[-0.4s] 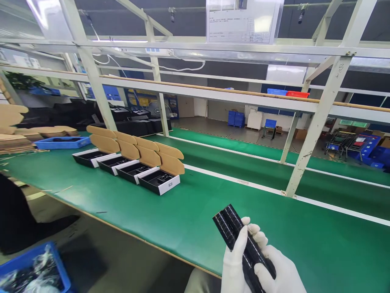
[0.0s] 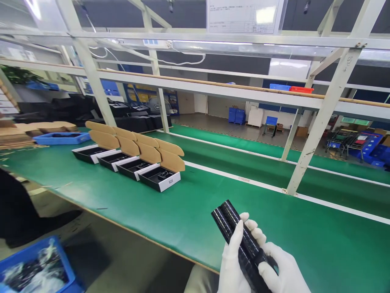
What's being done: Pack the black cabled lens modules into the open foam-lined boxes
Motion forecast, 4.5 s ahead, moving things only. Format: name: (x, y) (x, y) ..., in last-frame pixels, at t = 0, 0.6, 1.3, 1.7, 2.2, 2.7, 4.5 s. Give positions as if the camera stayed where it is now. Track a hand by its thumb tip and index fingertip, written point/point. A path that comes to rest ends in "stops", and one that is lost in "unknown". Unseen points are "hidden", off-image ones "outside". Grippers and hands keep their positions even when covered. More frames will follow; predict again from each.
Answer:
black cylindrical stack of caps with orange end: hidden (329, 175) (329, 126) stops
black cylindrical stack of caps with orange end: hidden hidden (251, 193) (246, 227) (248, 248) (254, 247) (326, 135)
left hand: (243, 222)/(242, 216) (220, 202)/(221, 193) (248, 191)/(247, 187) (239, 216)/(246, 208) (242, 236)/(247, 223) (244, 237)/(252, 225) (232, 189)/(235, 186)
right hand: (257, 265)/(257, 267) (322, 162)/(314, 171) (306, 150)/(300, 157) (246, 236)/(242, 225) (243, 253)/(240, 238) (249, 255)/(243, 234) (305, 153)/(296, 158)

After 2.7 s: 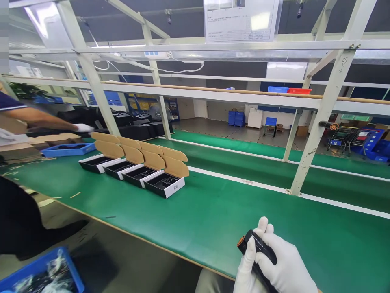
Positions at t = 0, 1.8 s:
black cylindrical stack of caps with orange end: (262, 247) (326, 135)
left hand: (252, 238)/(259, 226) (237, 192)/(240, 189)
right hand: (258, 256)/(250, 236) (307, 153)/(298, 158)

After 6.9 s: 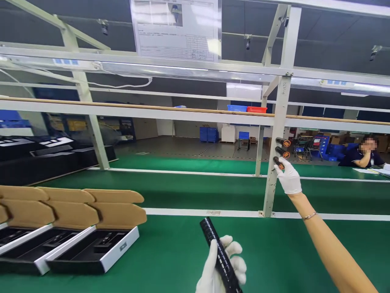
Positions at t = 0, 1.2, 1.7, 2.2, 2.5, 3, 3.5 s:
black cylindrical stack of caps with orange end: hidden outside (293, 116) (285, 129) (285, 129) (285, 129) hidden
black cylindrical stack of caps with orange end: hidden outside (228, 269) (249, 238) (271, 246) (280, 177) hidden
left hand: (224, 238)/(230, 238) outside unknown
right hand: (278, 165)/(281, 158) outside (291, 117)/(292, 113) (287, 149)/(285, 143) (267, 250)/(261, 242) (276, 179)/(279, 171) (174, 261)/(170, 247)

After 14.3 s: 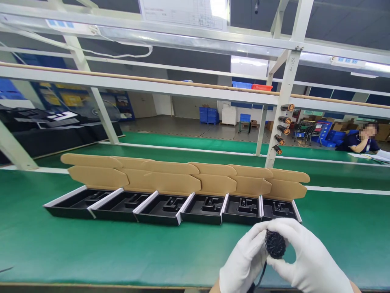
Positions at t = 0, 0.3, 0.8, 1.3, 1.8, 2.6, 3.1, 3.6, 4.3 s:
black cabled lens module: (272, 246) (272, 241) (292, 194) (275, 205) (288, 197) (274, 205) (280, 197) stops
round black cap with orange label: (276, 245) (283, 243) (299, 195) (282, 202) hidden hidden hidden hidden hidden
black cabled lens module: hidden hidden hidden hidden hidden hidden hidden outside (262, 212)
open foam-lined cardboard box: (280, 211) (280, 211) (280, 211) (280, 211) (280, 211) (280, 211) (287, 207) (296, 202) (284, 197)
left hand: (267, 232)/(276, 224) (269, 238)/(265, 233) (266, 252)/(281, 278) (255, 217)/(259, 210) (295, 199)/(293, 193) (281, 216)/(283, 213) unknown
right hand: (277, 253)/(263, 229) (284, 251)/(275, 229) (296, 200)/(294, 191) (277, 208)/(274, 198) (289, 195)/(288, 190) (290, 215)/(290, 215) unknown

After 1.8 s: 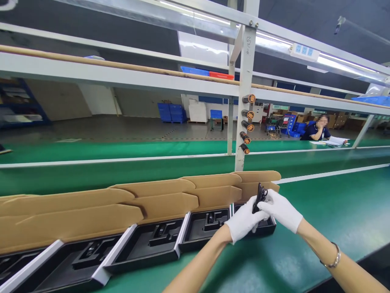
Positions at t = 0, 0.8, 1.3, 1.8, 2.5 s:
black cabled lens module: (261, 202) (249, 211) (254, 200) stops
black cabled lens module: hidden hidden hidden outside (222, 247)
open foam-lined cardboard box: (256, 221) (256, 221) (262, 216) (269, 210) (251, 215)
left hand: (267, 209)/(265, 200) (256, 225)/(258, 219) unknown
right hand: (261, 203)/(259, 196) (265, 223)/(265, 222) unknown

